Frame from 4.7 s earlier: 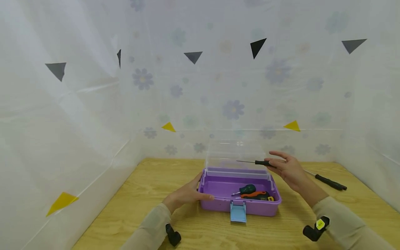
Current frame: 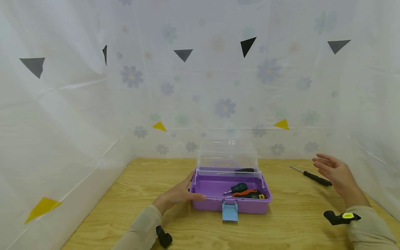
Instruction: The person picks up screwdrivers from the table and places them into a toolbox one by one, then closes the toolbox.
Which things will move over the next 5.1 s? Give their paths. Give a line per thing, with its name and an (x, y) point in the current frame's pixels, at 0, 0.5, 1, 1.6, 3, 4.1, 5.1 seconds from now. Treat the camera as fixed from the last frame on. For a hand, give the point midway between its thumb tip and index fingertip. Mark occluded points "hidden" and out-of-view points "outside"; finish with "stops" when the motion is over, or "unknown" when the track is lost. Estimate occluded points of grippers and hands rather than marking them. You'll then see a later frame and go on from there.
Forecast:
large black screwdriver: (309, 175) (309, 175) (309, 175) (310, 175) (309, 175) (302, 167) (298, 158)
right hand: (320, 159) (321, 163) (316, 167) (318, 175) (320, 174) (316, 165) (315, 157)

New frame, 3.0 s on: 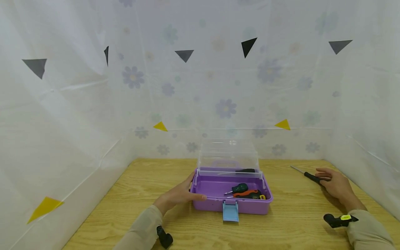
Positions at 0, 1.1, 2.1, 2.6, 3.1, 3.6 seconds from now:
large black screwdriver: (310, 176) (303, 168) (299, 158) (292, 156) (286, 153) (273, 154)
right hand: (321, 175) (318, 165) (316, 157) (307, 154) (301, 151) (289, 150)

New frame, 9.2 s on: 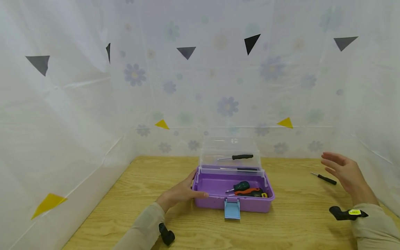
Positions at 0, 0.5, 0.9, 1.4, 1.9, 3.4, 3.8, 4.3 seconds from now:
small black screwdriver: (324, 178) (324, 178) (324, 178) (323, 177) (323, 177) (317, 171) (310, 166) (301, 161)
right hand: (325, 157) (326, 161) (326, 166) (326, 174) (328, 175) (320, 164) (314, 158) (305, 155)

